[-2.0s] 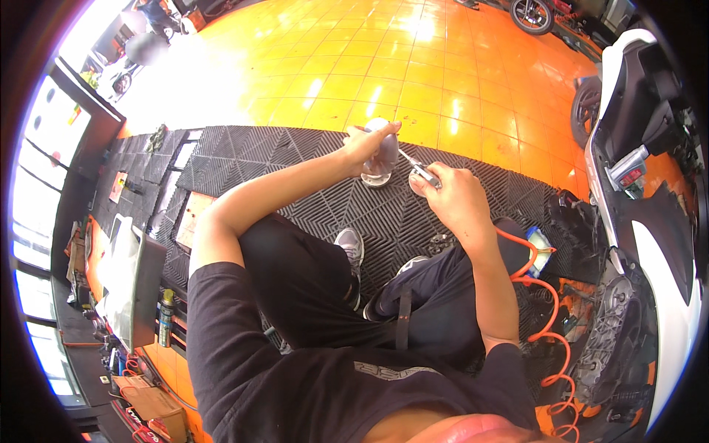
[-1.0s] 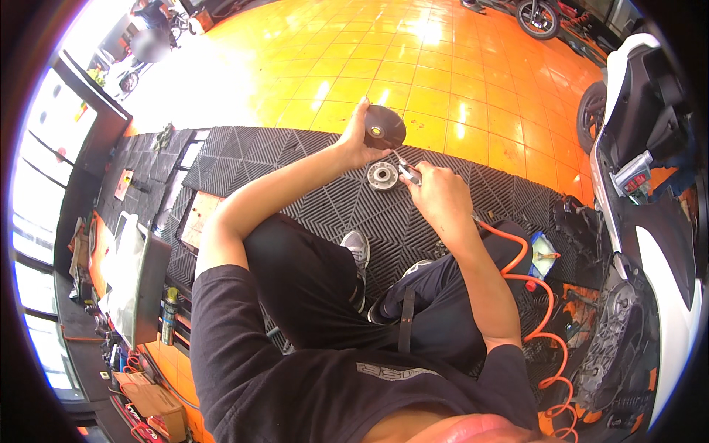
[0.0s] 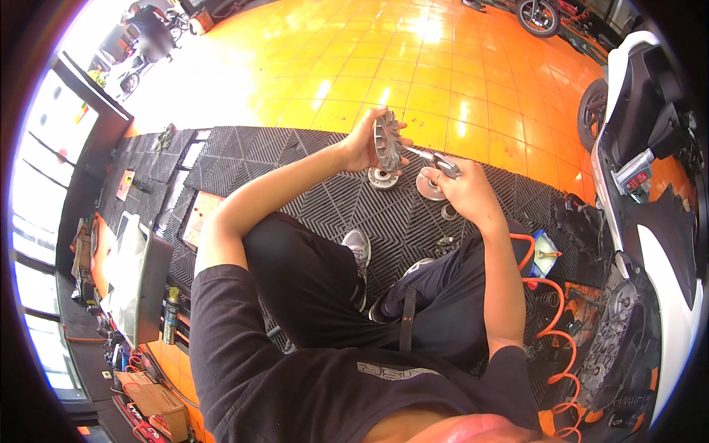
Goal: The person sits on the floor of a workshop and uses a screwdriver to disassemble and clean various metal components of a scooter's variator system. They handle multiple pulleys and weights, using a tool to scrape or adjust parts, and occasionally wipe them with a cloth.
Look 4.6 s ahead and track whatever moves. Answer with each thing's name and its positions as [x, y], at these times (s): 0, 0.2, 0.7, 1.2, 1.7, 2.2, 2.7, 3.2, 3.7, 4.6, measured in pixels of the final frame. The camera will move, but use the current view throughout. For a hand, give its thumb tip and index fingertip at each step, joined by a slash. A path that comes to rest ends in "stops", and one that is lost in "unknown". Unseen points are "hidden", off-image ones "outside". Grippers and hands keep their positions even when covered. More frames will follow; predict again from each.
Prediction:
finned metal pulley disc: [388, 141] [388, 153] [385, 136] [383, 131] [378, 134] [364, 115] [364, 112] [375, 111] [374, 114] [370, 117]
air blow gun with orange coiled hose: [442, 165] [442, 168] [421, 172] [420, 173] [430, 179] [459, 173] [459, 194] [490, 187] [489, 187] [441, 195]
left hand: [384, 107]/[405, 129] [391, 114]/[412, 135] [382, 109]/[369, 127] [378, 102]/[356, 129] [374, 104]/[349, 130] [336, 93]/[357, 109] [348, 86]/[349, 108] [393, 129]/[361, 92] [390, 133]/[363, 96] [386, 136]/[361, 98]
right hand: [427, 172]/[435, 171] [428, 177]/[436, 178] [418, 179]/[432, 175] [412, 181]/[430, 177] [417, 187]/[430, 185] [434, 182]/[446, 181] [438, 211]/[449, 206] [476, 197]/[474, 206] [473, 195]/[465, 205] [423, 209]/[426, 207]

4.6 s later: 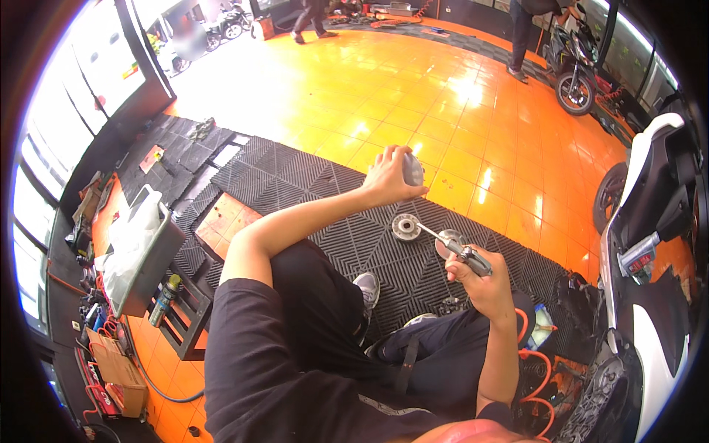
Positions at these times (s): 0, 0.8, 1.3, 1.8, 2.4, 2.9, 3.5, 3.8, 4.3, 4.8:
air blow gun with orange coiled hose: [466, 256] [465, 251] [462, 251] [465, 251] [490, 252] [494, 253] [474, 248] [462, 249] stops
right hand: [448, 265]/[450, 264] [444, 263]/[446, 262] [443, 263]/[447, 264] [445, 265]/[448, 265] [468, 262]/[469, 264] [471, 263]/[471, 264] [454, 258]/[459, 255] [447, 265]/[450, 256] [444, 267]/[448, 263] [445, 267]/[449, 263]

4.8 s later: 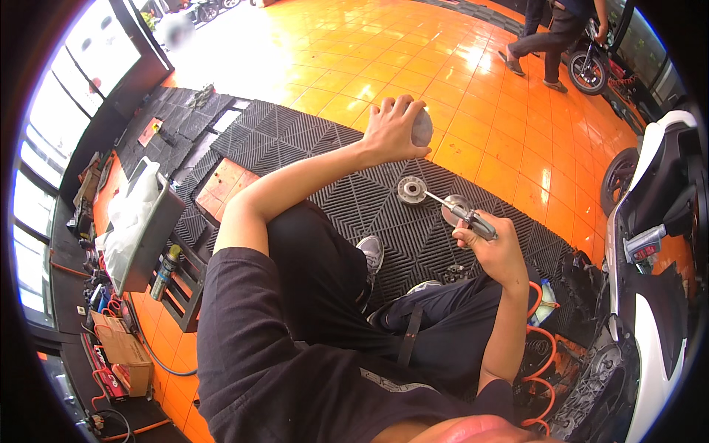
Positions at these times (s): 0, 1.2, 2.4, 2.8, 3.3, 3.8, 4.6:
finned metal pulley disc: [422, 127] [423, 126] [423, 128] [430, 142] [434, 157] [416, 147] [423, 142]
air blow gun with orange coiled hose: [473, 221] [471, 223] [465, 222] [475, 194] [471, 190] [465, 197] [451, 186]
left hand: [424, 151]/[423, 104] [426, 149]/[423, 101] [424, 150]/[423, 102] [426, 159]/[434, 120] [431, 178]/[433, 135] [434, 151]/[403, 127] [411, 112]/[426, 130]
right hand: [455, 233]/[458, 229] [447, 236]/[457, 231] [449, 229]/[457, 222] [461, 200]/[470, 203] [458, 197]/[467, 195] [452, 204]/[462, 201] [439, 193]/[453, 188]

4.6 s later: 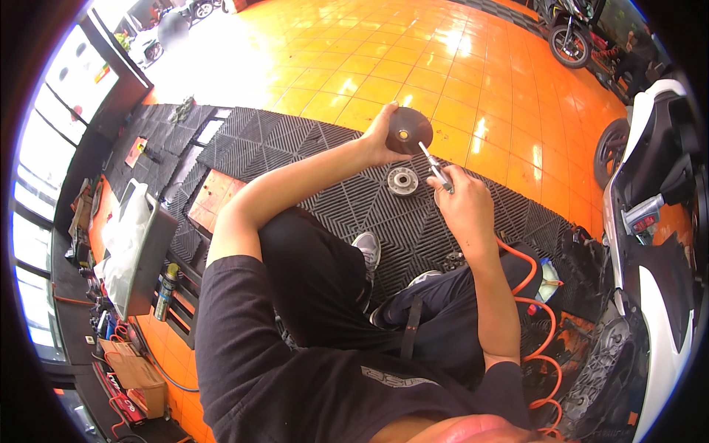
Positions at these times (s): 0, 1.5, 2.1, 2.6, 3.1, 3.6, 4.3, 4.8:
finned metal pulley disc: [408, 132] [406, 128] [397, 116] [392, 129] [377, 172] [326, 206] [575, 402] hidden
air blow gun with orange coiled hose: [440, 175] [459, 168] [512, 177] [517, 183] [519, 185] [504, 187] [513, 196] [514, 203]
left hand: [392, 103]/[409, 120] [388, 103]/[408, 116] [376, 94]/[407, 108] [381, 92]/[408, 130] [388, 181]/[391, 147] [333, 219]/[323, 191] [503, 375]/[571, 347] [452, 420]/[508, 420]
right hand: [429, 184]/[442, 177] [443, 179]/[455, 177] [500, 178]/[509, 182] [505, 185]/[512, 186] [503, 185]/[511, 182] [491, 189]/[498, 184] [502, 201]/[510, 202] [502, 205]/[511, 206]

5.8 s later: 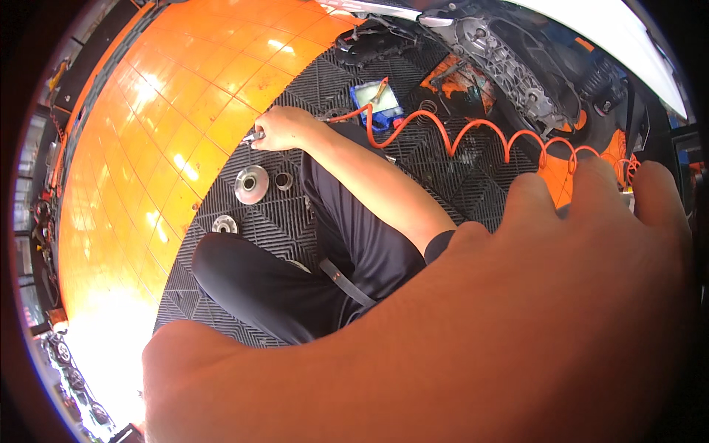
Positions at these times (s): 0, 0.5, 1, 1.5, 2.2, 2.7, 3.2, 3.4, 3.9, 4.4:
finned metal pulley disc: hidden hidden [333, 133] [359, 127] [418, 164] [381, 146] [434, 182] [494, 256] [488, 273] [485, 272]
air blow gun with orange coiled hose: [254, 136] [252, 138] [309, 170] [383, 215] [401, 214] [403, 212] [474, 230] [508, 270] [519, 284] [520, 291]
left hand: [455, 330]/[496, 251] [463, 331]/[504, 239] [346, 123]/[354, 80] [324, 107]/[362, 97] [395, 130]/[400, 130] [338, 121]/[387, 120] [416, 173]/[434, 130] [485, 285]/[501, 224] [475, 289]/[494, 252] [475, 284]/[489, 255]
right hand: [256, 149]/[262, 134] [253, 152]/[258, 139] [341, 188]/[335, 163] [376, 245]/[371, 204] [412, 204]/[437, 179] [411, 208]/[410, 195] [468, 218]/[471, 209] [502, 257]/[506, 251] [520, 274]/[523, 272] [523, 280]/[523, 277]

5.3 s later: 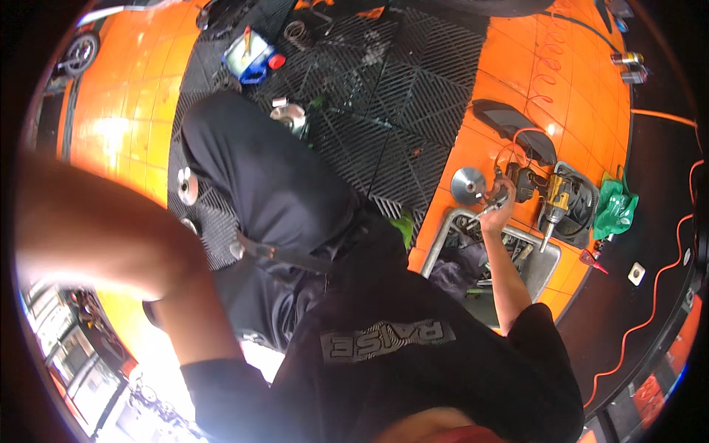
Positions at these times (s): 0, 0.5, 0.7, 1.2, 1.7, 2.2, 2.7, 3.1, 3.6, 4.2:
air blow gun with orange coiled hose: [496, 199] [507, 188] [507, 179] [416, 119] [187, 50] [117, 189] [183, 189] [261, 252] [98, 195] [148, 182]
left hand: [501, 199]/[530, 90] [217, 426]/[220, 393] [190, 424]/[191, 395] [161, 427]/[161, 408] [73, 314]/[73, 296] [122, 204]/[126, 194] [143, 201]/[142, 190] [127, 197]/[131, 186] [180, 202]/[177, 197] [268, 140]/[255, 122]
right hand: [504, 184]/[501, 180] [509, 177]/[509, 163] [505, 170]/[508, 160] [484, 108]/[484, 102] [212, 28]/[197, 10] [137, 165]/[125, 154] [201, 199]/[209, 185] [265, 262]/[283, 247] [117, 178]/[111, 163] [161, 175]/[161, 165]

